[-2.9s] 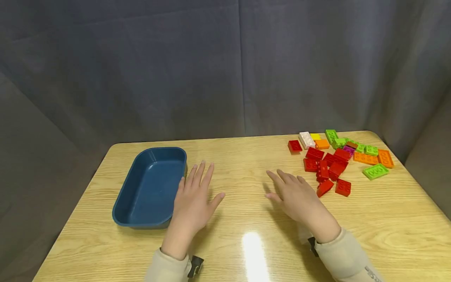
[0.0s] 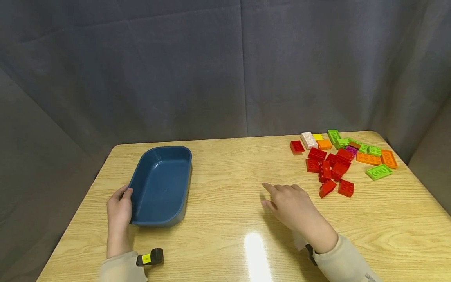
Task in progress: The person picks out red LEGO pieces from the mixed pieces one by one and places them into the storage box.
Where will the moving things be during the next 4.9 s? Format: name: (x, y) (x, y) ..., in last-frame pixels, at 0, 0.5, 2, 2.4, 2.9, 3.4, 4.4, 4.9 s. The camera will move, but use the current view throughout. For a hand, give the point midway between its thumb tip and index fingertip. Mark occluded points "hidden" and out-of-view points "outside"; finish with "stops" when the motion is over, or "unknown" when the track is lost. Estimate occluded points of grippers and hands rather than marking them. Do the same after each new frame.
blue plastic storage box: (161, 186) (180, 179) (237, 171) (239, 174) (243, 177) stops
red curved LEGO brick: (328, 189) (328, 189) (328, 189) (328, 189) (328, 189) (328, 189) (324, 189) (319, 187)
left hand: (135, 184) (156, 179) (213, 177) (215, 180) (217, 183) stops
right hand: (262, 191) (260, 191) (275, 182) (291, 178) (312, 179) (318, 185) stops

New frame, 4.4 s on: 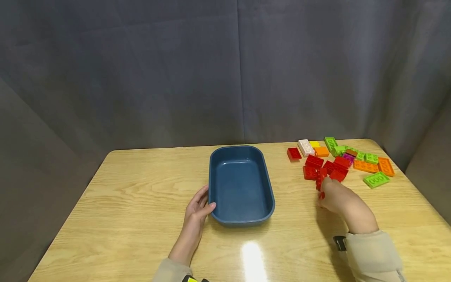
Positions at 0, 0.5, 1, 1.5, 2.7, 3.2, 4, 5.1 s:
red curved LEGO brick: (321, 196) (316, 193) (310, 191) (300, 188) (264, 199) (242, 207) stops
right hand: (316, 195) (317, 192) (302, 185) (291, 184) (259, 197) (259, 197) (266, 186) (296, 175)

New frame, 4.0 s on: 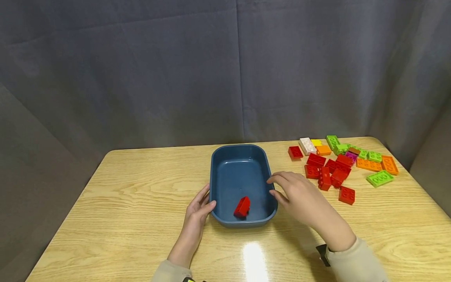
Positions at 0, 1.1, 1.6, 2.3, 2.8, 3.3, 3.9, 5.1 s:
long red 2x4 LEGO brick: (325, 179) (325, 179) (325, 179) (321, 182) (320, 182) (320, 186) (318, 187) (296, 180)
right hand: (268, 186) (297, 174) (307, 175) (313, 178) (314, 179) (317, 181) (314, 182) (289, 176)

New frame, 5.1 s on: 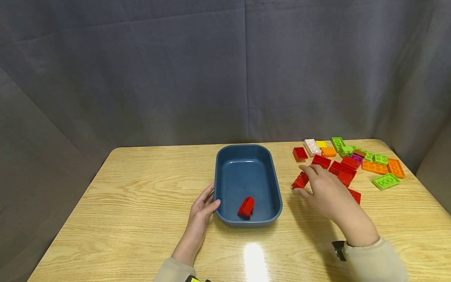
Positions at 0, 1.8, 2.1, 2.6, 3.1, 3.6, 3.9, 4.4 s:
long red 2x4 LEGO brick: (301, 181) (269, 195) (270, 195) (270, 197) (250, 203) stops
right hand: (294, 176) (264, 194) (264, 195) (264, 196) (266, 192) (274, 185) (280, 180) (300, 173)

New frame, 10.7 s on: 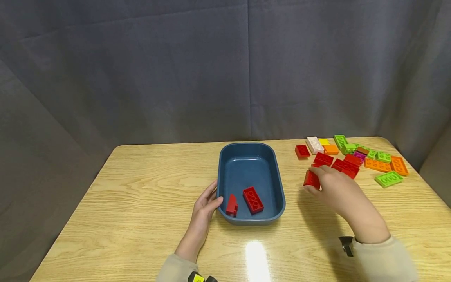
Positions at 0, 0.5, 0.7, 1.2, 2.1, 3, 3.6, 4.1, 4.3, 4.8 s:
square red 2x2 LEGO brick: (311, 180) (296, 178) (289, 179) (277, 187) (275, 193) (263, 203) stops
right hand: (303, 178) (289, 175) (282, 177) (271, 185) (269, 190) (275, 184) (289, 176) (294, 173) (298, 169) (302, 161)

